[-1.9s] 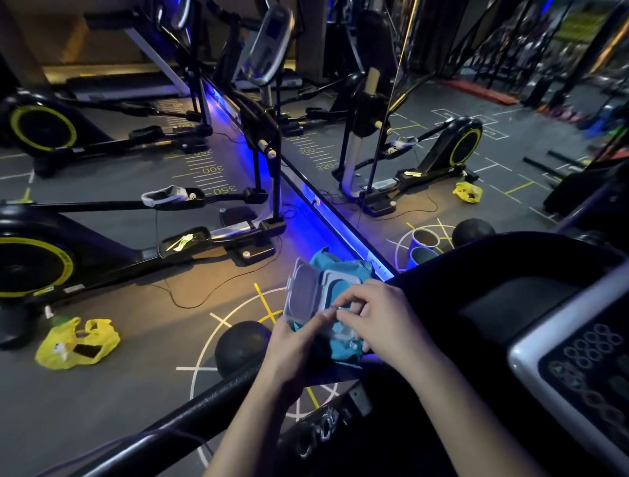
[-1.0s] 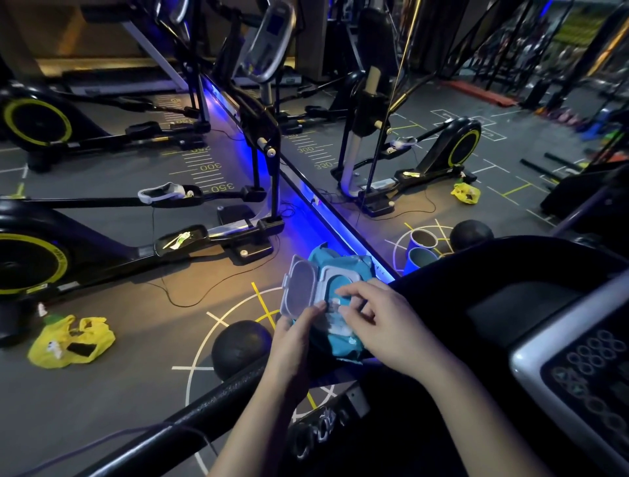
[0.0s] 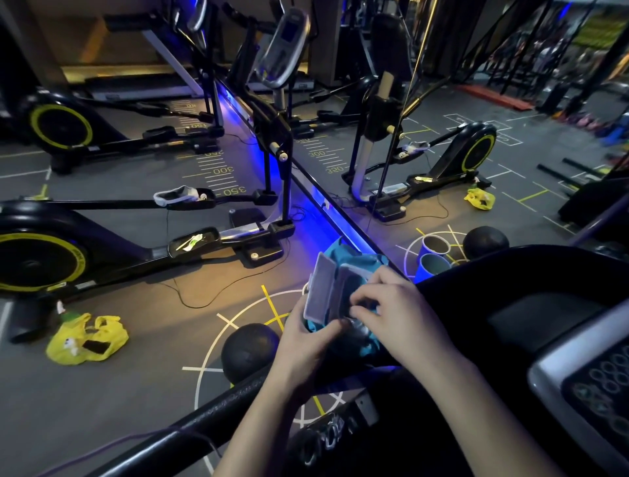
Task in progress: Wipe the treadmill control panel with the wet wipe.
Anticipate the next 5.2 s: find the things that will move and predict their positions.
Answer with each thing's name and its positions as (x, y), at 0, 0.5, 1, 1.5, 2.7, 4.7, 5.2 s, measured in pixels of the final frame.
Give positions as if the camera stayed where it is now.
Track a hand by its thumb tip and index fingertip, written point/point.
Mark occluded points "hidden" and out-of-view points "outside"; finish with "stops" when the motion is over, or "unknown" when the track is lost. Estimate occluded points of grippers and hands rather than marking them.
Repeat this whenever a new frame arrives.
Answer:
teal wet wipe pack with flip lid: (346, 297) (344, 308) (356, 328) (354, 337) (346, 337) (539, 332) (585, 339)
white wet wipe: hidden hidden (360, 333) (362, 325) (463, 300) hidden outside
left hand: (348, 325)/(340, 299) (345, 334)/(347, 314) (360, 353)/(355, 337) (351, 356)/(345, 335) (345, 350)/(337, 339) (537, 335)/(506, 336) (569, 352)/(581, 362)
right hand: (349, 311)/(352, 307) (347, 317)/(355, 317) (368, 342)/(375, 348) (371, 313)/(378, 313) (527, 260)/(509, 268) unknown

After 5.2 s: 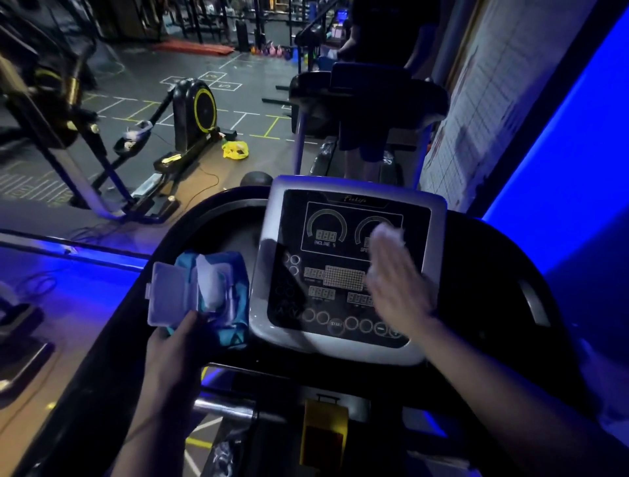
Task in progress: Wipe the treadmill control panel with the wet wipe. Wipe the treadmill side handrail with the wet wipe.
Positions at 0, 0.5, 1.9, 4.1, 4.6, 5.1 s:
teal wet wipe pack with flip lid: (210, 298) (205, 292) (176, 302) hidden hidden hidden
white wet wipe: (387, 239) (359, 238) (379, 204) hidden hidden hidden
left hand: (210, 318)/(211, 327) (199, 308)/(204, 306) (183, 318)/(187, 318) unknown
right hand: (368, 268)/(376, 234) (345, 277)/(339, 246) (349, 225)/(373, 199) unknown

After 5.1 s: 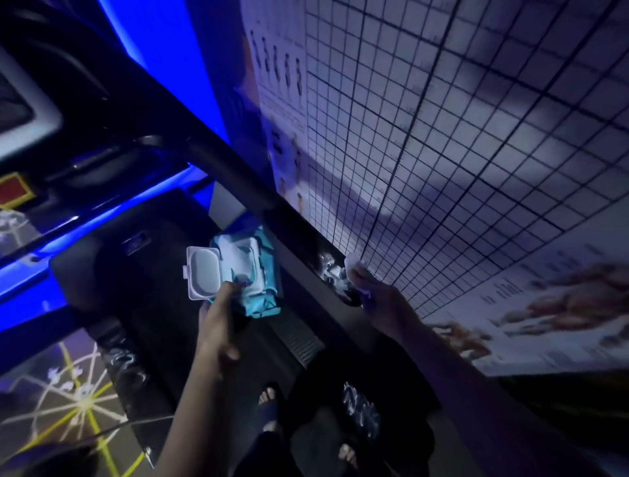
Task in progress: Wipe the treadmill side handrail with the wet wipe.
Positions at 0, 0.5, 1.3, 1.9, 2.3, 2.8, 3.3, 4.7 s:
teal wet wipe pack with flip lid: (243, 271) (244, 266) (295, 323) (326, 341) (332, 358) (328, 354) (348, 360) (307, 339)
white wet wipe: (354, 266) (335, 250) (334, 261) (342, 272) (337, 272) (336, 277) (330, 272) (325, 278)
left hand: (243, 285)/(249, 282) (245, 281)/(251, 275) (303, 334)/(306, 329) (337, 352)/(329, 345) (344, 364)/(337, 356) (342, 362)/(329, 358) (358, 367)/(357, 358) (320, 344)/(314, 338)
right hand: (367, 295)/(349, 266) (350, 269)/(332, 256) (366, 267)/(342, 269) (363, 282)/(338, 271) (356, 275)/(334, 269) (353, 273)/(329, 266) (337, 266)/(314, 266) (354, 262)/(335, 274)

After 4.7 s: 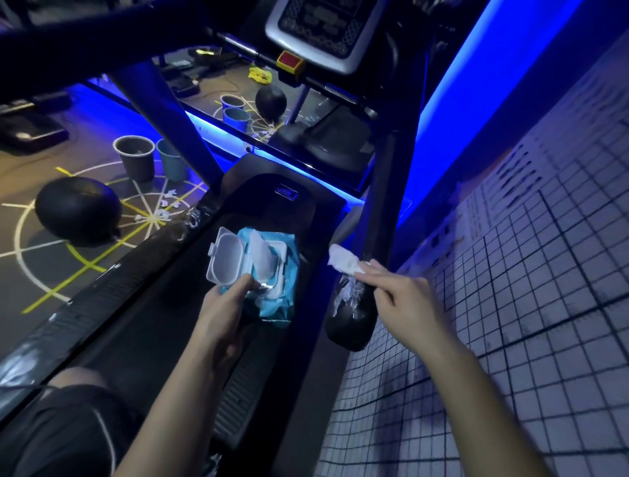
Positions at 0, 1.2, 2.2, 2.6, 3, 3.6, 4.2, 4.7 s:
teal wet wipe pack with flip lid: (262, 271) (256, 239) (263, 244) (275, 253) (275, 259) (272, 265) (276, 266) (269, 264)
white wet wipe: (345, 261) (362, 234) (352, 267) (351, 271) (350, 287) (307, 320) (345, 249) (318, 301)
left hand: (262, 289)/(267, 285) (253, 248)/(258, 254) (260, 258)/(265, 255) (272, 268)/(273, 264) (275, 274)/(273, 269) (273, 279)/(273, 274) (272, 282)/(273, 271) (267, 280)/(268, 271)
right hand: (385, 287)/(355, 271) (356, 233)/(360, 246) (358, 261)/(344, 257) (359, 267)/(347, 254) (349, 308)/(343, 290) (313, 314)/(311, 304) (341, 251)/(332, 250) (314, 301)/(318, 312)

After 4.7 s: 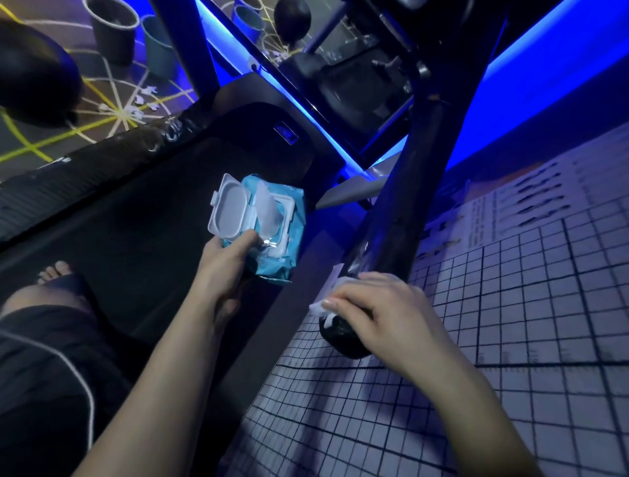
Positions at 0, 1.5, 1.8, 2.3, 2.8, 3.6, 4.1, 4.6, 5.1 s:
teal wet wipe pack with flip lid: (267, 224) (263, 230) (263, 231) (268, 243) (263, 239) (273, 228) (280, 233) stops
white wet wipe: (329, 298) (340, 234) (330, 273) (334, 231) (342, 274) (347, 263) (356, 234) (366, 233) (337, 283)
left hand: (260, 244)/(263, 232) (253, 249)/(252, 234) (252, 251)/(250, 236) (259, 265)/(259, 247) (256, 258)/(257, 242) (264, 245)/(263, 225) (269, 250)/(270, 230) stops
right hand: (326, 298)/(324, 311) (336, 225)/(348, 237) (323, 264)/(340, 272) (332, 221)/(338, 232) (337, 270)/(342, 285) (349, 238)/(340, 265) (360, 214)/(355, 241) (363, 202)/(344, 235) (343, 257)/(325, 283)

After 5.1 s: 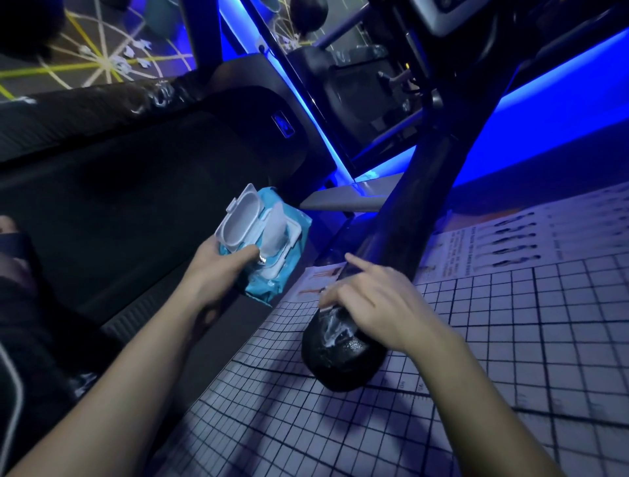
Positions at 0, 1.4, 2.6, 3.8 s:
teal wet wipe pack with flip lid: (271, 242) (270, 255) (273, 255) (259, 252)
white wet wipe: (328, 308) (361, 246) (361, 239) (316, 335)
left hand: (259, 260)/(264, 237) (258, 276)/(259, 253) (259, 280)/(262, 258) (247, 275)/(252, 255)
right hand: (341, 283)/(314, 304) (329, 241)/(333, 242) (363, 237)/(349, 232) (315, 336)/(292, 342)

